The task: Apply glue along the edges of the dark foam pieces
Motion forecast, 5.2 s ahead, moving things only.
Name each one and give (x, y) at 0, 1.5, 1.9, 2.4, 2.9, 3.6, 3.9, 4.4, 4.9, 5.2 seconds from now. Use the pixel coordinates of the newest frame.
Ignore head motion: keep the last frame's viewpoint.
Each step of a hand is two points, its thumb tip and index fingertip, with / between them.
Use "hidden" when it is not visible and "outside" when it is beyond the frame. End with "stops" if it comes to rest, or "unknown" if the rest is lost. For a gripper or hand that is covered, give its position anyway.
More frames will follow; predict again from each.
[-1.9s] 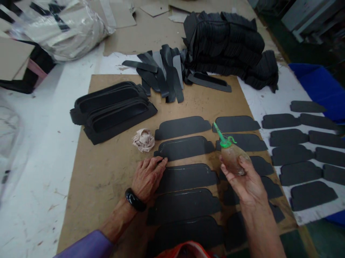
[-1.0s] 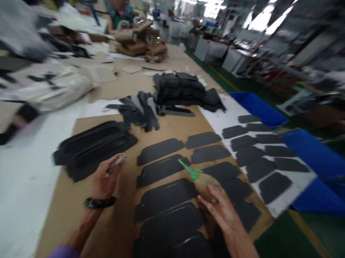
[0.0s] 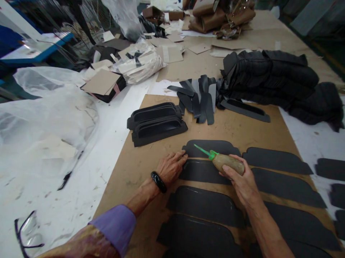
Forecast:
glue squeeze bottle with green nozzle: (227, 164) (217, 154) (224, 154) (238, 158) (252, 161) (261, 166) (262, 170) (265, 172) (268, 174) (269, 180)
right hand: (225, 166)/(231, 157) (213, 156)/(223, 148) (220, 156)/(229, 149) (234, 158)/(244, 152) (247, 160)/(259, 156) (255, 164)/(269, 161) (257, 169)/(271, 166) (266, 171)/(270, 170) (274, 173)/(270, 170) (278, 179)/(273, 173)

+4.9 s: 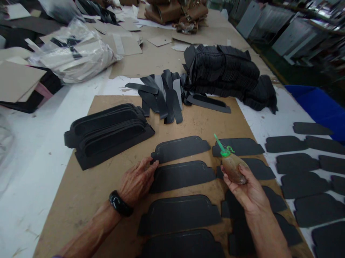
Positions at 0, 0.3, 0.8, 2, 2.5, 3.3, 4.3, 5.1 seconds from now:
glue squeeze bottle with green nozzle: (234, 167) (236, 173) (243, 198) outside outside outside outside outside
crumpled pale rag: hidden hidden (135, 181) outside hidden hidden hidden hidden
left hand: (151, 173)/(158, 163) (150, 174)/(158, 164) (144, 168)/(145, 166) outside outside outside outside outside
right hand: (238, 166)/(235, 162) (242, 172)/(237, 165) (254, 198)/(246, 189) outside outside outside outside outside

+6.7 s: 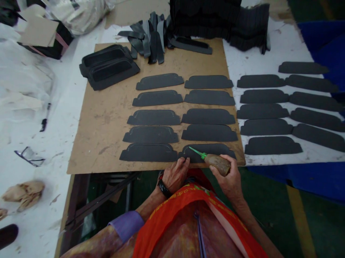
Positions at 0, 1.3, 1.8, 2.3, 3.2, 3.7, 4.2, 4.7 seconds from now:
glue squeeze bottle with green nozzle: (217, 163) (245, 169) (252, 172) (254, 176) (259, 175) (253, 159) (251, 158) (230, 148)
left hand: (186, 171)/(190, 159) (186, 167)/(190, 158) (187, 167)/(190, 158) (188, 167)/(190, 158) (189, 168)/(191, 159) (189, 170)/(191, 159) (188, 165)/(187, 160) (191, 152)/(193, 141)
right hand: (213, 166)/(222, 157) (240, 169)/(252, 164) (247, 172)/(260, 168) (248, 176)/(262, 172) (265, 176)/(263, 171) (259, 160)/(256, 155) (258, 159)/(256, 155) (227, 151)/(235, 141)

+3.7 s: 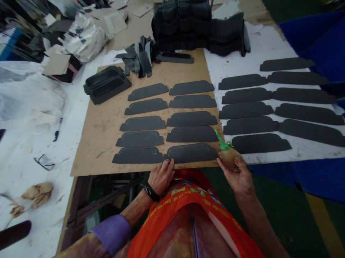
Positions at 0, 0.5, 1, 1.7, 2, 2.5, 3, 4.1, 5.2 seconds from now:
glue squeeze bottle with green nozzle: (231, 158) (229, 157) (206, 148) (193, 143) (192, 141) (196, 139) (209, 140) (228, 146) (232, 153)
left hand: (172, 171)/(174, 161) (166, 165)/(168, 161) (173, 153)/(175, 143) (173, 151)/(175, 140) (173, 150)/(176, 139) (173, 150)/(176, 139) (172, 149)/(175, 139) stops
right hand: (235, 158)/(234, 154) (234, 158)/(234, 154) (201, 151)/(211, 141) (189, 146)/(197, 136) (189, 144)/(197, 134) (192, 142)/(200, 133) (204, 142)/(214, 135) (223, 146)/(235, 141) (226, 152)/(239, 148)

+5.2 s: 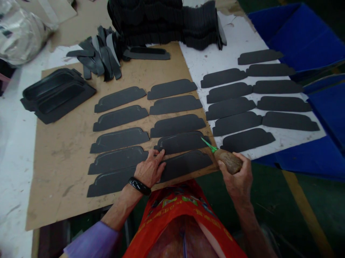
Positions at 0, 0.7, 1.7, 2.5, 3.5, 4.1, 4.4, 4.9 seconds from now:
glue squeeze bottle with green nozzle: (227, 161) (233, 158) (226, 155) (208, 155) (181, 135) (178, 135) (178, 133) (186, 131)
left hand: (164, 163)/(164, 151) (162, 163)/(164, 152) (166, 163)/(169, 150) (167, 161)/(171, 151) (159, 149)/(162, 138) (159, 149)/(162, 136) stops
right hand: (221, 162)/(234, 153) (235, 159)/(236, 154) (220, 156)/(232, 149) (204, 157)/(211, 148) (176, 138)/(186, 127) (174, 138)/(181, 127) (174, 136)/(182, 126) (182, 133)/(191, 124)

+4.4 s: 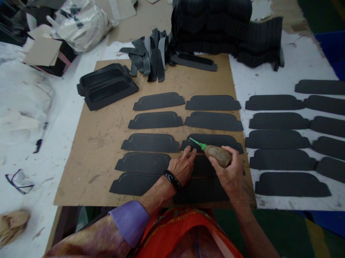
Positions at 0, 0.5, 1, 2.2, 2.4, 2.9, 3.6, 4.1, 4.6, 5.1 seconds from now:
glue squeeze bottle with green nozzle: (217, 155) (228, 155) (247, 158) (266, 170) (267, 171) (268, 173) (268, 185) (272, 179) (267, 166) (269, 170)
left hand: (190, 164)/(196, 150) (190, 162)/(196, 150) (191, 160)/(196, 150) (193, 158)/(196, 149) (194, 158)/(196, 149) (194, 158)/(196, 149) (195, 158)/(196, 149) (195, 158)/(196, 151) (193, 158)/(196, 151) (226, 107)/(223, 112)
right hand: (213, 157)/(223, 148) (223, 156)/(234, 148) (241, 159)/(253, 153) (259, 168)/(274, 164) (260, 170)/(275, 166) (261, 172)/(276, 168) (278, 186)/(269, 178) (274, 179)/(278, 175) (267, 166)/(273, 163) (271, 170)/(272, 162)

